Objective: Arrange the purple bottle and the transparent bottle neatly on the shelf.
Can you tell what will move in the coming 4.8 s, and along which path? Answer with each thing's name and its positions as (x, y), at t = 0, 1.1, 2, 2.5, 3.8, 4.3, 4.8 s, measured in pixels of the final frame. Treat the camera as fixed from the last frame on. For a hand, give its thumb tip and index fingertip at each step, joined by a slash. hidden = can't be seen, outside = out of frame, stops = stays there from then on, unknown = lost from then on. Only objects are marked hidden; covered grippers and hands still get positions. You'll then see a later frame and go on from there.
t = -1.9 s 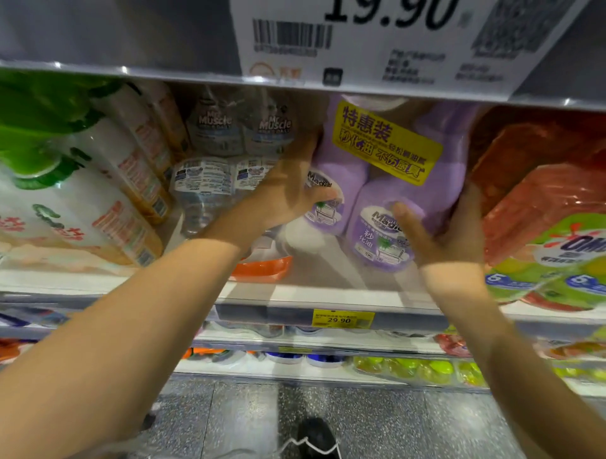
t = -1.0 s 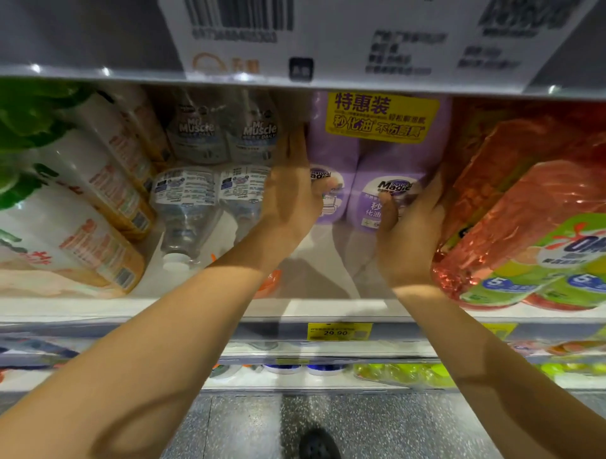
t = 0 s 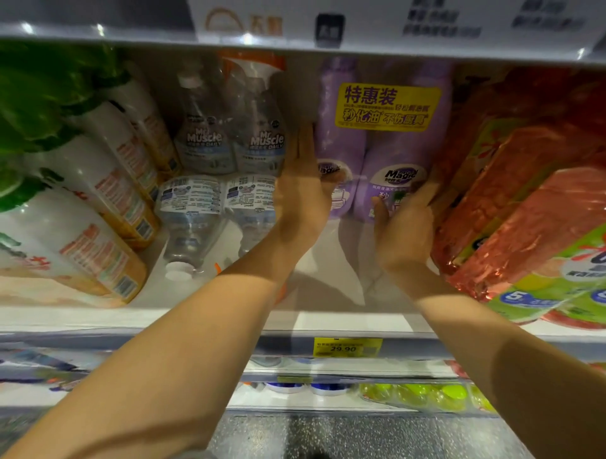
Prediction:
purple bottle twin pack: (381, 147) (362, 141) stops
transparent spray bottle twin pack: (223, 216) (209, 230) (219, 220) (233, 214) (230, 161) (231, 152) (233, 144)
left hand: (336, 178)/(308, 129) (204, 297)/(204, 238) (193, 215)/(165, 190) (183, 215)/(188, 214) (183, 178)/(189, 178) unknown
right hand: (378, 193)/(441, 170) (200, 303)/(249, 230) (254, 151)/(270, 170) (263, 231)/(264, 196) (233, 191)/(280, 152) unknown

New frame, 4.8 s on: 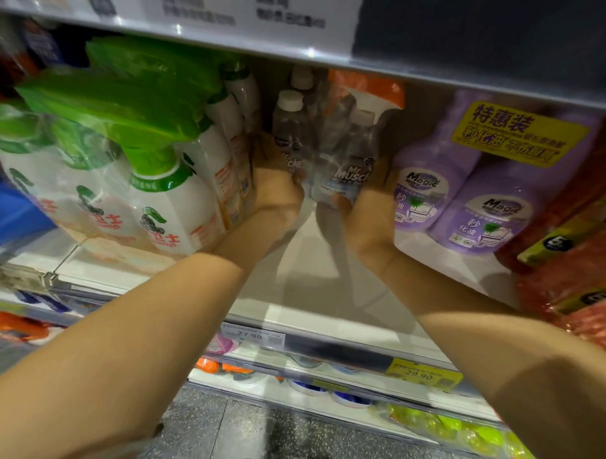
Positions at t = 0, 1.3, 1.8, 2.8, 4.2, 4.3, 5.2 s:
transparent spray bottle twin pack: (328, 149) (313, 176) stops
blue spray bottle: (19, 217) (19, 217) (19, 217) outside (55, 140) (58, 136) (68, 123)

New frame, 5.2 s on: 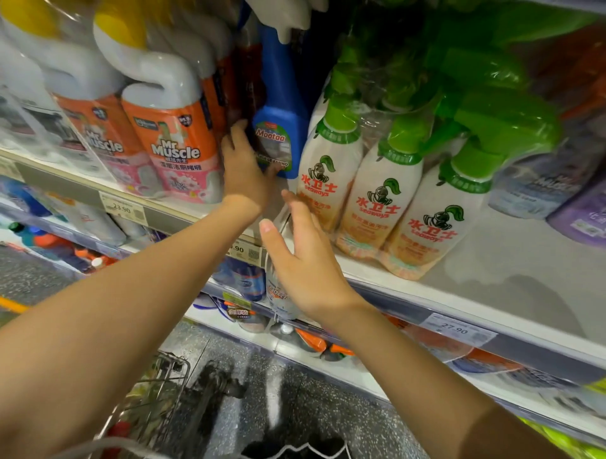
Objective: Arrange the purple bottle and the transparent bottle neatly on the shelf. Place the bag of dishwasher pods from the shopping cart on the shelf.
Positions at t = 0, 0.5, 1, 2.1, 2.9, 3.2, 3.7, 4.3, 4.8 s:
blue spray bottle: (281, 114) (206, 178) (206, 178) (206, 178) (206, 178) (206, 178) (206, 178) hidden hidden
left hand: (274, 170)/(244, 129) (200, 233)/(196, 218) unknown
right hand: (264, 221)/(278, 191) (217, 211)/(224, 205) unknown

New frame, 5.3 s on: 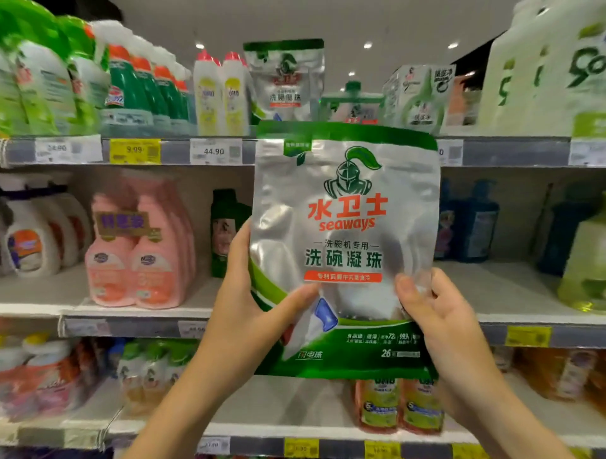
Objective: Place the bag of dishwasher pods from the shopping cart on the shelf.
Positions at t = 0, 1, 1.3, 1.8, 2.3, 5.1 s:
silver and green bag of dishwasher pods: (345, 250) (278, 107) (243, 40) (246, 24) (253, 47) (270, 81)
left hand: (325, 290)/(265, 209) (259, 139)/(224, 82) (225, 61)/(183, 15) (227, 34)/outside (238, 65)/(186, 22) (262, 132)/(260, 132)
right hand: (401, 273)/(386, 264) (332, 131)/(323, 133) (295, 74)/(291, 68) (293, 37)/(292, 41) (266, 73)/(304, 20) (280, 127)/(279, 122)

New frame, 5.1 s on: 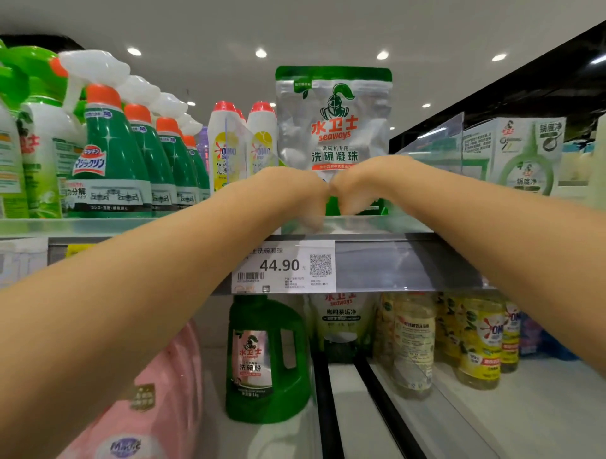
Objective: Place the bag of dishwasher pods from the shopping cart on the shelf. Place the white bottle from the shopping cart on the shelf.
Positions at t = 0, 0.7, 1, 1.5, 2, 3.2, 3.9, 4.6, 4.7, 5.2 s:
silver and green bag of dishwasher pods: (333, 140) (377, 153) hidden hidden hidden hidden hidden hidden hidden hidden
left hand: (314, 210)/(308, 209) (348, 262)/(355, 262) outside unknown
right hand: (341, 203)/(332, 194) (344, 261)/(335, 241) outside unknown

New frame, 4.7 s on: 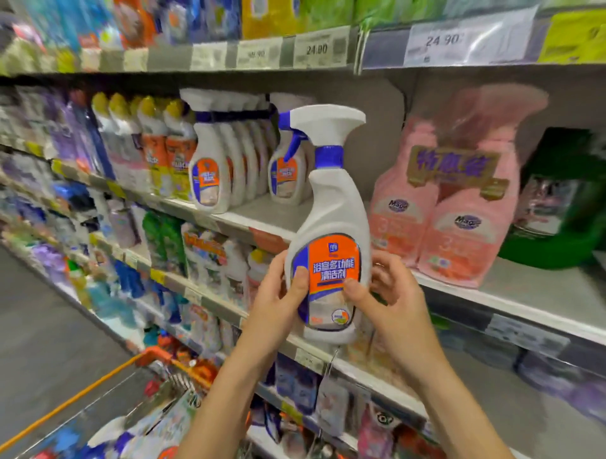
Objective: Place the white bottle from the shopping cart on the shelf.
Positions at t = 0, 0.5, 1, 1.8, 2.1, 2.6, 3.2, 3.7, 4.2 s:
white spray bottle with orange label: (329, 241) (320, 187) (320, 179) (284, 156) (281, 157) (277, 156) (276, 149) hidden hidden
left hand: (311, 264)/(311, 251) (303, 197)/(303, 196) (306, 195)/(305, 190) (292, 191)/(271, 182) (292, 208)/(276, 187) (285, 204)/(273, 188) (258, 204)/(256, 192) (124, 394)/(126, 391) outside
right hand: (343, 281)/(354, 258) (327, 209)/(332, 197) (321, 207)/(336, 191) (285, 184)/(298, 172) (278, 185)/(296, 168) (276, 183)/(293, 165) (271, 195)/(271, 194) (161, 369)/(161, 369) outside

